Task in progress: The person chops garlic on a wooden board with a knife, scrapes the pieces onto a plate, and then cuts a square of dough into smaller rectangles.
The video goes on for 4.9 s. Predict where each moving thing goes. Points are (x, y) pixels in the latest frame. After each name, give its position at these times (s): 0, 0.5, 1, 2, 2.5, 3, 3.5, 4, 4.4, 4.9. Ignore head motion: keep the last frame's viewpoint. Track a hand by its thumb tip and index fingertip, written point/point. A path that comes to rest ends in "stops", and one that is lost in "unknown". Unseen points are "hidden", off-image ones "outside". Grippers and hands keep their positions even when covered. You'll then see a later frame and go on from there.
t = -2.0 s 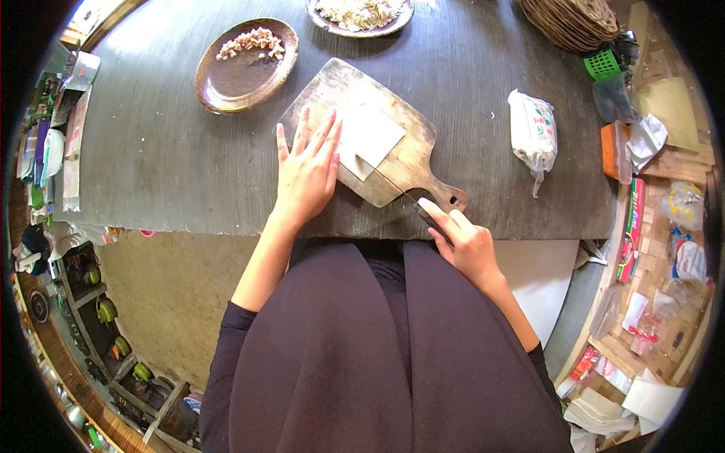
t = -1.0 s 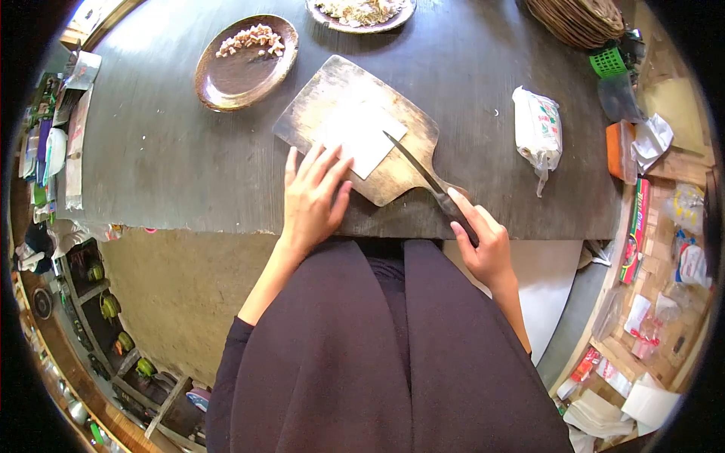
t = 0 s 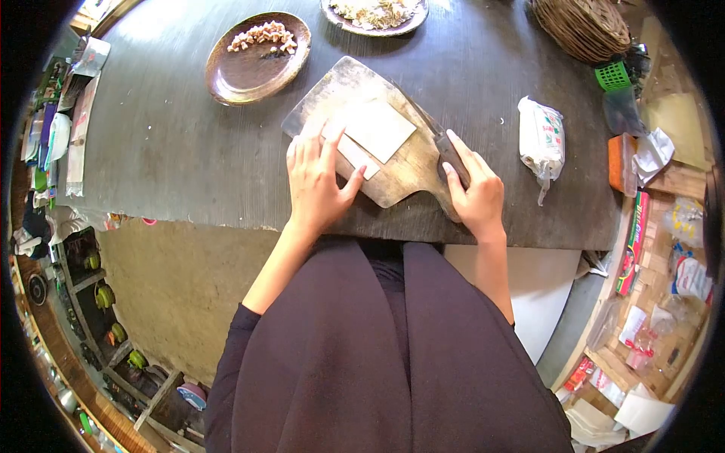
kitchen knife with dark handle: (439, 140) (441, 163) (406, 145) (394, 153) (393, 153) (395, 154) (393, 154) (398, 158) (398, 159) (402, 162)
left hand: (362, 169)/(341, 127) (354, 165)/(330, 123) (361, 160)/(355, 122) (361, 157)/(355, 127) (363, 154)/(358, 136) (365, 151)/(357, 140) (367, 150)/(358, 140) (365, 149)/(352, 128) (338, 116)/(359, 97) (339, 117)/(358, 101)
right hand: (447, 167)/(450, 132) (456, 187)/(457, 157) (426, 180)/(425, 147) (415, 182)/(410, 150) (414, 183)/(410, 150) (413, 185)/(411, 151) (414, 185)/(410, 152) (418, 190)/(414, 156) (416, 192)/(414, 157) (420, 196)/(418, 159)

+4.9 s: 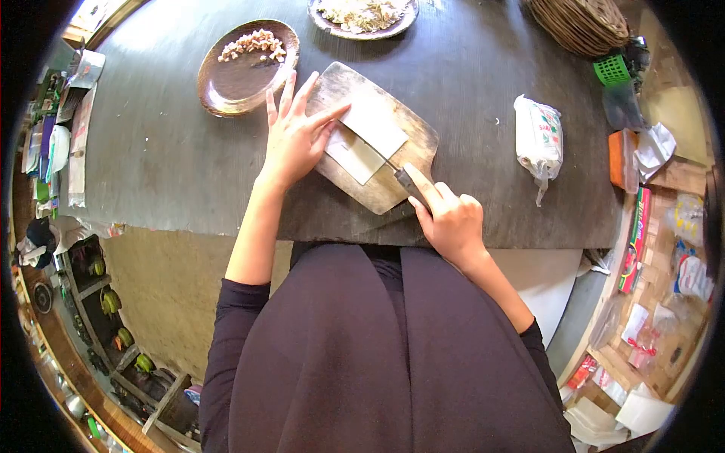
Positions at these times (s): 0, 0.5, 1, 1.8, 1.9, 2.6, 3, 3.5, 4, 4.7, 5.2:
kitchen knife with dark handle: (394, 169) (399, 174) (403, 180) (425, 202) (426, 204) (443, 177) (400, 152) stops
left hand: (330, 124)/(348, 107) (329, 125)/(351, 107) (326, 125)/(351, 108) (323, 125)/(350, 106) (324, 125)/(351, 106) (362, 172)/(366, 141) (374, 171)/(359, 125) (374, 172)/(359, 126) (374, 173)/(357, 127) (373, 171)/(358, 127) (342, 110)/(363, 101)
right hand: (413, 202)/(410, 165) (416, 207)/(414, 171) (420, 211)/(419, 176) (441, 237)/(441, 203) (443, 240)/(444, 206) (464, 222)/(469, 188) (419, 185)/(417, 153) (417, 184)/(415, 151) (420, 183)/(414, 150) stops

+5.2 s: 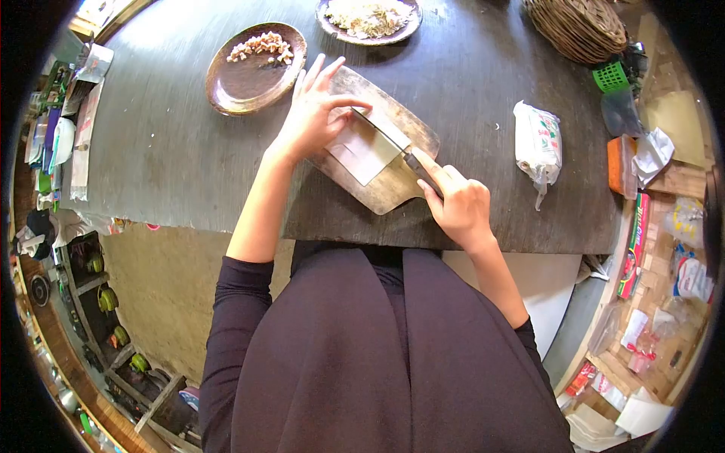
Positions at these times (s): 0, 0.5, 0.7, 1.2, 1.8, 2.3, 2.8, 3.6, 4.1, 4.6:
kitchen knife with dark handle: (402, 152) (403, 153) (402, 154) (404, 154) (403, 158) (410, 169) (419, 181) (446, 214) (493, 189) (488, 193)
left hand: (346, 113)/(367, 103) (344, 116)/(366, 104) (345, 116)/(365, 104) (359, 129)/(371, 106) (357, 133)/(373, 114) (359, 134)/(372, 113) (360, 135)/(372, 113) (361, 135)/(373, 113) (314, 126)/(319, 112) (317, 141)/(319, 102)
right hand: (424, 184)/(418, 151) (422, 186)/(419, 152) (422, 189)/(418, 155) (422, 188)/(420, 154) (419, 191)/(417, 156) (425, 203)/(425, 167) (431, 215)/(433, 181) (459, 246)/(463, 214) (494, 231)/(509, 202) (476, 227)/(476, 215)

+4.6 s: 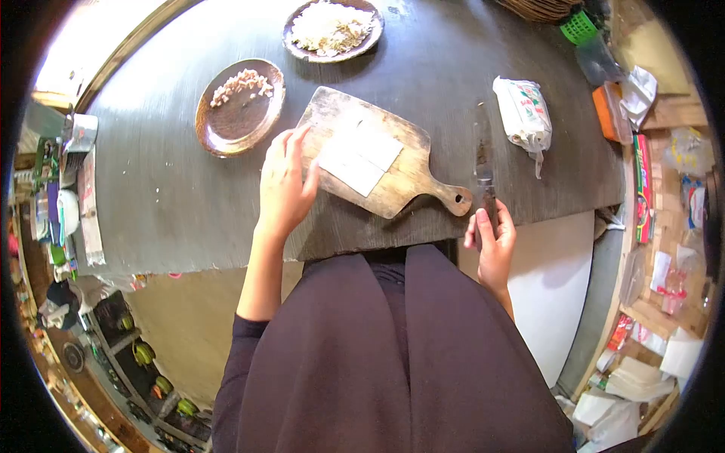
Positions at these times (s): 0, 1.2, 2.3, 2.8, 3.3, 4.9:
kitchen knife with dark handle: (485, 174) (423, 201) (389, 196) (389, 198) (387, 196) (387, 204)
square of white dough: (360, 156) (396, 163) (397, 167) (391, 170) (388, 171) (378, 182)
left hand: (314, 164)/(307, 128) (377, 190)/(394, 155) (384, 178)/(397, 142) stops
right hand: (480, 210)/(478, 198) (407, 232)/(440, 207) (373, 231)/(397, 199) (372, 231)/(396, 198) (372, 228)/(397, 195) (371, 243)/(395, 208)

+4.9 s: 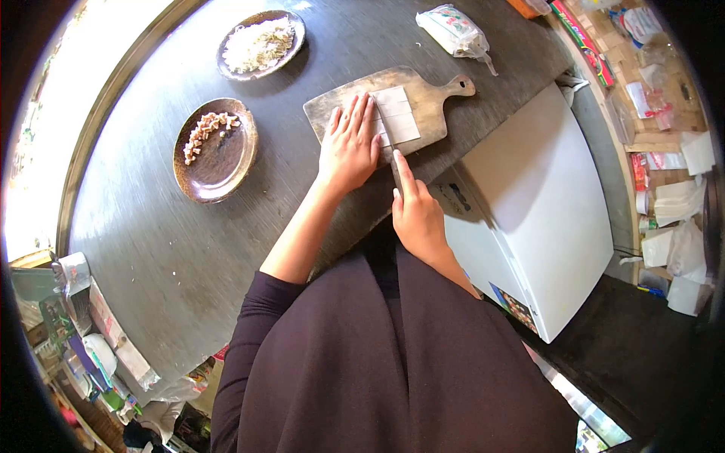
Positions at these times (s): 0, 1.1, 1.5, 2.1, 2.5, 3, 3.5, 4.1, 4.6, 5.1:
kitchen knife with dark handle: (392, 154) (394, 153) (404, 155) (423, 171) (424, 172) (424, 171) (424, 170) (423, 172) (423, 174) (425, 177)
wooden cutting board: (376, 119) (385, 123) (385, 129) (397, 147) stops
square of white dough: (383, 120) (416, 116) (416, 116) (416, 116) (428, 122) (425, 128) (426, 121) (418, 120) (415, 126) (415, 130)
left hand: (377, 135)/(368, 99) (363, 84)/(375, 75) (347, 111)/(348, 81) (392, 146)/(405, 93) (408, 163)/(441, 130) (385, 166)/(437, 139) (385, 166)/(435, 153) (390, 167)/(436, 151) stops
right hand: (397, 195)/(401, 152) (396, 199)/(403, 156) (415, 200)/(415, 158) (442, 214)/(433, 175) (440, 213)/(432, 174) (441, 212)/(433, 173) (442, 213)/(435, 173) (436, 209)/(431, 174) (436, 211)/(432, 176) (440, 214)/(435, 180)

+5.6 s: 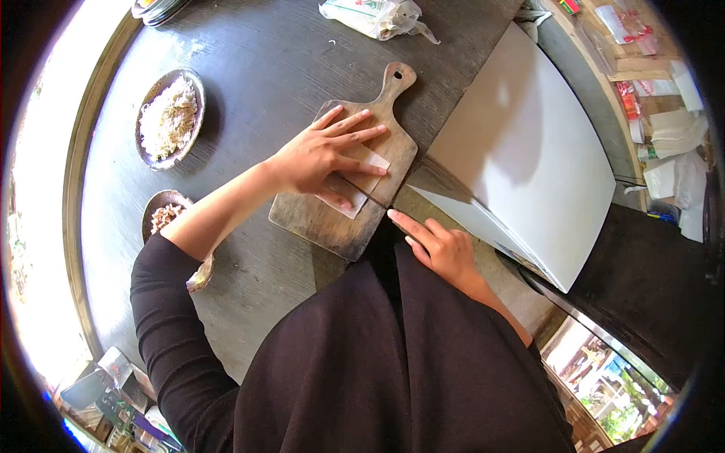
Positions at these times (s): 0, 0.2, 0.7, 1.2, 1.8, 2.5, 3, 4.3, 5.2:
kitchen knife with dark handle: (382, 207) (383, 207) (393, 214) (395, 217) (404, 227) (448, 224) (409, 138) (339, 104) (345, 101)
left hand: (348, 214)/(385, 175) (347, 213)/(386, 174) (348, 213)/(386, 173) (350, 207)/(385, 175) (354, 207)/(385, 173) (337, 185)/(347, 153) (319, 252)/(311, 236) (305, 194)/(258, 176) (272, 195)/(250, 181)
right hand: (409, 239)/(392, 211) (411, 240)/(393, 211) (420, 248)/(404, 219) (421, 251)/(407, 222) (428, 252)/(413, 226) (464, 254)/(463, 224) (427, 170)/(429, 149) (370, 128)/(368, 110) (375, 123)/(372, 105)

